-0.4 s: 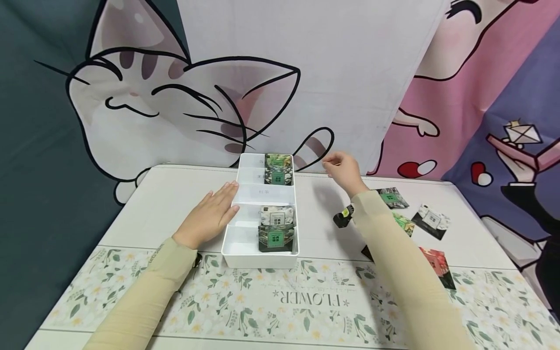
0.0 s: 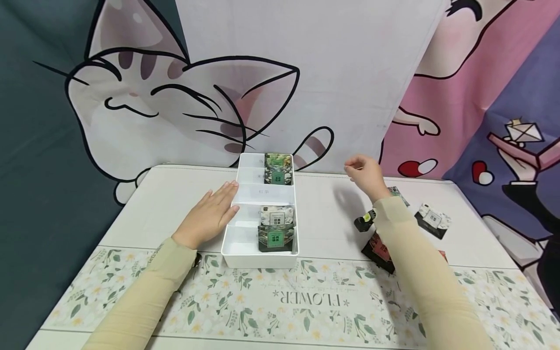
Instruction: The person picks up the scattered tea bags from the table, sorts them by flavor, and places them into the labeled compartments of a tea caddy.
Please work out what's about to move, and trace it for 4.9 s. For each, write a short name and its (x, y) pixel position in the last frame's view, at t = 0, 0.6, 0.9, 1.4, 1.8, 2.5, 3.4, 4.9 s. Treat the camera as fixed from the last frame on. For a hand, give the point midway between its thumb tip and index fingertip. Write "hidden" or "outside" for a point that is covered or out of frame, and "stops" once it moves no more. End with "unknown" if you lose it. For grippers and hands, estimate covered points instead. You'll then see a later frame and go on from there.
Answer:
dark gray tea bag with green label: (397, 195) (397, 195) (397, 195) (397, 195) (390, 198) (384, 195) (372, 191) (332, 186)
right hand: (346, 166) (378, 179) (393, 183) (405, 198) (405, 200) (401, 199) (385, 178) (344, 169)

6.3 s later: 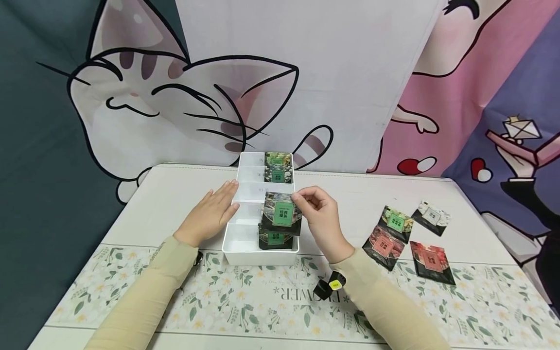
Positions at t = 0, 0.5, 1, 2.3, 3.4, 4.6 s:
dark gray tea bag with green label: (282, 214) (278, 225) (277, 238) stops
right hand: (293, 195) (286, 208) (286, 214) (361, 203) (406, 214) (405, 213)

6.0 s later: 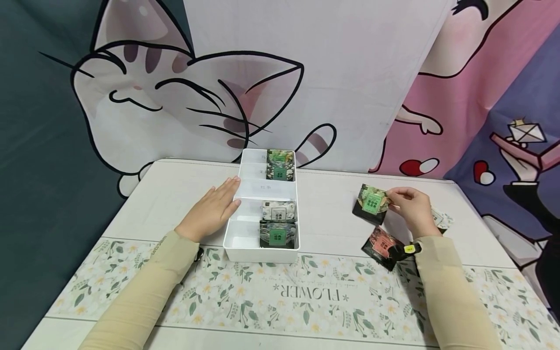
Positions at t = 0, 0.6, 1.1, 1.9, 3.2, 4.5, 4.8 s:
light green tea bag: (371, 203) (358, 190) (346, 177) (326, 156) (284, 143) (280, 157) (280, 157)
right hand: (389, 192) (377, 179) (363, 166) (340, 143) (296, 131) (308, 154) (324, 166)

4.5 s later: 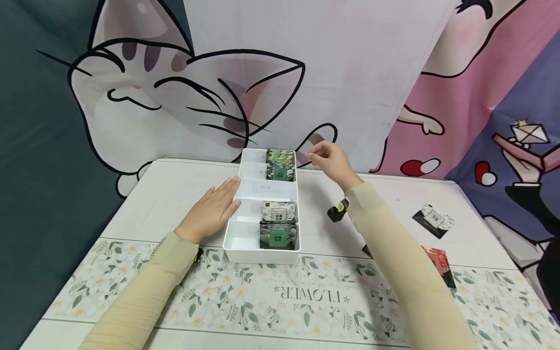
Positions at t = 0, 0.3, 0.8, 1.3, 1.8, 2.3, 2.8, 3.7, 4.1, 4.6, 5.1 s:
reddish-brown tea bag: (367, 251) (367, 251) (367, 251) (367, 251) (386, 249) (385, 249) (383, 248) (368, 229) (355, 220) (344, 211) (333, 194)
right hand: (309, 154) (325, 166) (358, 195) (380, 224) (392, 239) (394, 246) (393, 243) (379, 220) (368, 213) (360, 202) (348, 185)

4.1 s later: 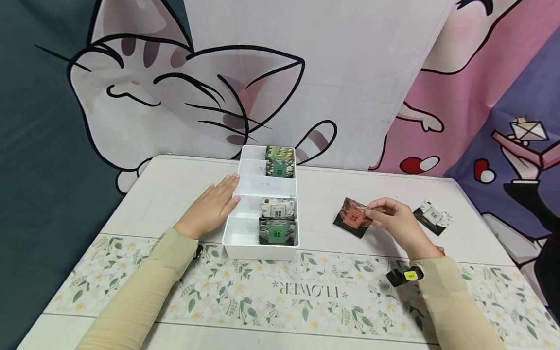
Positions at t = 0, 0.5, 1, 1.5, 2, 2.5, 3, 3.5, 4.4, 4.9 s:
reddish-brown tea bag: (353, 217) (343, 207) (332, 191) (319, 175) (301, 165) (284, 170) (280, 180) (280, 186) stops
right hand: (367, 210) (359, 199) (347, 182) (336, 167) (318, 156) (297, 160) (288, 170) (291, 174) (318, 184) (353, 198)

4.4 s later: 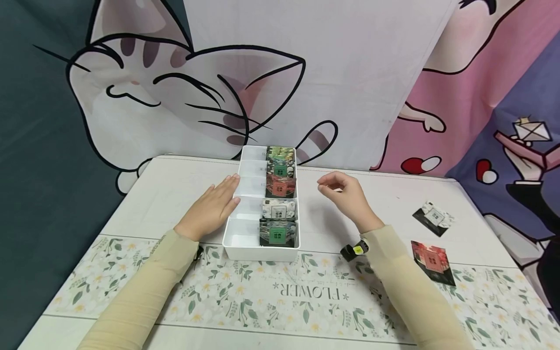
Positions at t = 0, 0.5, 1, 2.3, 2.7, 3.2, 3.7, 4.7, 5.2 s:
bright red tea bag: (433, 262) (433, 262) (433, 262) (433, 262) (434, 263) (434, 267) (424, 260) (400, 243) (373, 228)
right hand: (319, 185) (354, 199) (389, 209) (443, 244) (445, 253) (445, 255) (434, 244) (400, 219) (384, 209)

